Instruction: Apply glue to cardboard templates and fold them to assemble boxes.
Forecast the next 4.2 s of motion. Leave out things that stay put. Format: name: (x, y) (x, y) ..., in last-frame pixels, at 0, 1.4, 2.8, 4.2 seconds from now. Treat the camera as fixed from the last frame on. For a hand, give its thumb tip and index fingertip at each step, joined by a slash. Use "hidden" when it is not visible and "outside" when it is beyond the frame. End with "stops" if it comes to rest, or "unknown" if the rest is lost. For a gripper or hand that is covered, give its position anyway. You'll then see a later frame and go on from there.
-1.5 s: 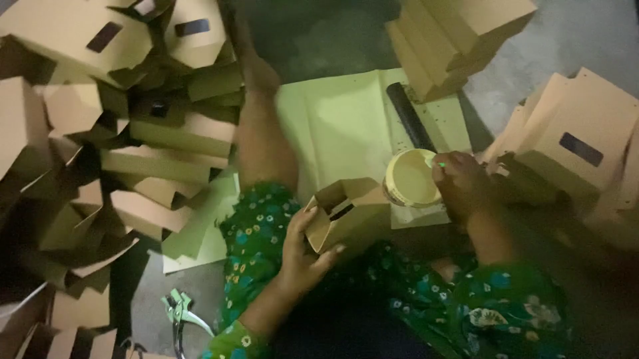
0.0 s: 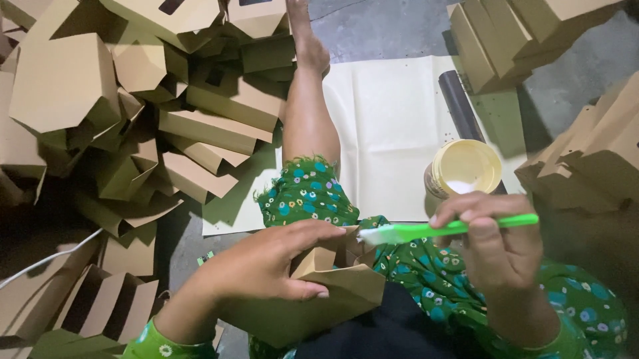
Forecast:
green glue brush: (449, 228) (532, 156) (472, 284) (499, 229)
brown cardboard box with window: (315, 289) (314, 275) (309, 278) (325, 262)
left hand: (322, 296)/(347, 229) (323, 283)/(326, 190) (283, 319)/(280, 200) (297, 305)/(270, 242)
right hand: (476, 220)/(463, 221) (577, 151)/(562, 152) (501, 295)/(470, 302) (558, 247)/(528, 245)

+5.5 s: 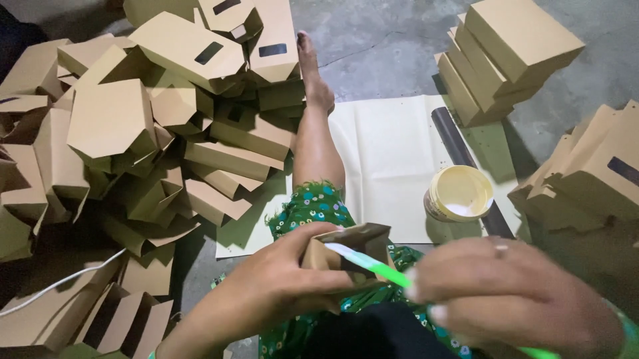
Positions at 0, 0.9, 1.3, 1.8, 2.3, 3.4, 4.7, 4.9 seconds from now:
green glue brush: (429, 294) (425, 285) (421, 262) (448, 247) (416, 279) (405, 293) (358, 291) (438, 252)
brown cardboard box with window: (347, 264) (339, 276) (335, 285) (332, 282) (329, 282) (314, 283) (324, 270) (305, 248)
left hand: (331, 307)/(355, 289) (322, 310)/(355, 286) (322, 317)/(349, 280) (321, 313)/(345, 276) (320, 313)/(342, 279) (287, 319)/(309, 291) (308, 311)/(336, 289) (305, 281)/(318, 258)
right hand: (460, 353)/(423, 309) (441, 308)/(432, 297) (451, 280)/(435, 275) (486, 270)/(459, 260) (425, 303)/(414, 286) (408, 317)/(406, 310) (381, 335)/(381, 318) (466, 288)/(446, 274)

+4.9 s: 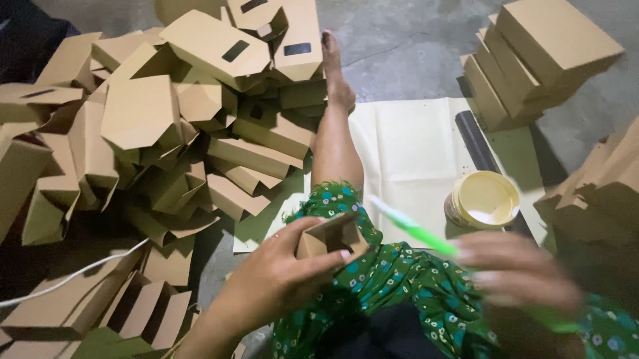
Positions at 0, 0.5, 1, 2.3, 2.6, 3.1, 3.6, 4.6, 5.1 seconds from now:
green glue brush: (464, 255) (408, 255) (430, 252) (448, 252) (416, 249) (477, 220) (430, 227) (460, 221) (463, 235)
brown cardboard box with window: (329, 244) (299, 219) (298, 211) (302, 212) (302, 210) (307, 218) (308, 218) (312, 220) (312, 226)
left hand: (328, 277)/(342, 255) (324, 257)/(333, 265) (330, 256)/(339, 262) (333, 255)/(343, 255) (339, 263)/(348, 261) (340, 275)/(320, 288) (328, 299)/(331, 301) (315, 305)/(323, 277) (318, 297)/(311, 297)
right hand: (493, 294)/(473, 278) (422, 254)/(412, 254) (447, 252)/(433, 251) (469, 256)/(455, 253) (421, 251)/(410, 250) (506, 211)/(494, 215) (441, 231)/(429, 228) (501, 214)/(484, 217) (504, 243)/(484, 246)

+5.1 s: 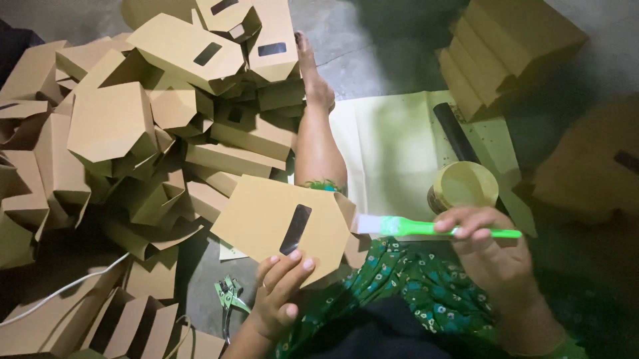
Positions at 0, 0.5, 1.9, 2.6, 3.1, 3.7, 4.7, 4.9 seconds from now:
green glue brush: (439, 228) (418, 238) (410, 228) (452, 215) (384, 247) (370, 290) (473, 268) (414, 258)
brown cardboard box with window: (290, 229) (284, 226) (287, 233) (287, 229) (293, 259) (308, 270) (266, 214) (266, 209)
left hand: (301, 302)/(291, 303) (324, 276)/(303, 310) (324, 281)/(307, 319) (265, 272)/(221, 226) (259, 301)/(225, 231) (286, 303)/(263, 206) (292, 264)/(293, 253) (310, 267)/(312, 276)
right hand: (479, 234)/(460, 238) (434, 244)/(419, 248) (413, 230)/(395, 232) (487, 227)/(466, 206) (397, 269)/(375, 254) outside/(378, 306) (519, 281)/(488, 266) (427, 258)/(413, 252)

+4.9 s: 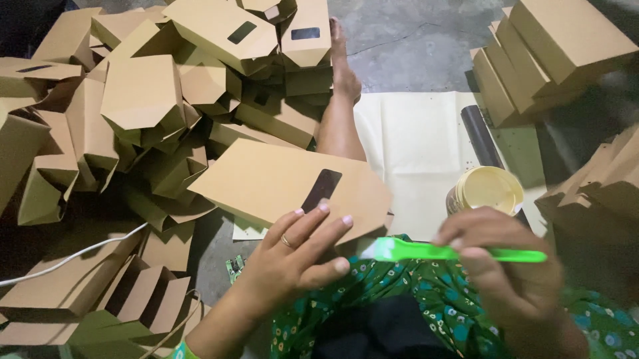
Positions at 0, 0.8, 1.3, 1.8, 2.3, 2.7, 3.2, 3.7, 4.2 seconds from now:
green glue brush: (452, 253) (482, 237) (624, 210) (517, 196) (534, 193) (532, 196) (569, 189) (544, 186) (555, 211)
brown cardboard box with window: (295, 191) (305, 176) (416, 146) (406, 157) (433, 158) stops
brown cardboard box with window: (222, 30) (222, 30) (222, 30) (222, 30) (222, 30) (222, 30) (224, 21) (224, 147) (405, 290)
left hand: (338, 253)/(347, 260) (329, 259)/(377, 233) (484, 137)/(533, 89) (479, 163)/(493, 123) (380, 178)/(379, 142) (306, 149)/(292, 128) (251, 67)/(250, 47) (168, 156)/(159, 151) (386, 292)/(395, 234)
right hand: (467, 255)/(451, 248) (488, 239)/(476, 233) outside (514, 198)/(513, 194) (531, 188)/(532, 188) (529, 187)/(533, 191) (603, 185)/(597, 188) (580, 184)/(569, 187) (613, 211)/(597, 212)

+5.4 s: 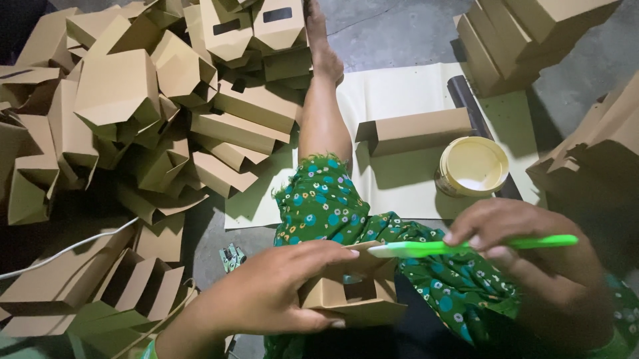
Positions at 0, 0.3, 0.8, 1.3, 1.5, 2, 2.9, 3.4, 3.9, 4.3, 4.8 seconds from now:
green glue brush: (473, 246) (481, 246) (448, 226) (455, 242) (427, 243) (447, 265) (420, 244) (437, 204) (412, 255) (390, 227) (412, 195)
brown cardboard box with window: (351, 287) (350, 283) (338, 281) (325, 275) (324, 274) (315, 271) (306, 270) (300, 263) (301, 260) (319, 265) (318, 272)
left hand: (336, 326)/(358, 255) (334, 316)/(352, 246) (335, 301)/(353, 236) (324, 288)/(343, 225) (322, 287)/(341, 224) (312, 283)/(329, 220) (298, 274)/(315, 216) (291, 263)/(305, 211) (297, 255)/(312, 205) (318, 264)/(331, 213) (320, 271)/(336, 226)
right hand: (490, 249)/(469, 247) (494, 249)/(474, 246) (462, 233)/(448, 224) (465, 250)/(449, 246) (436, 256)/(429, 247) (459, 286)/(436, 274) (436, 253)/(424, 255) (462, 206)/(454, 203) (415, 269)/(407, 263) (400, 233)/(390, 231) (425, 198)/(412, 194)

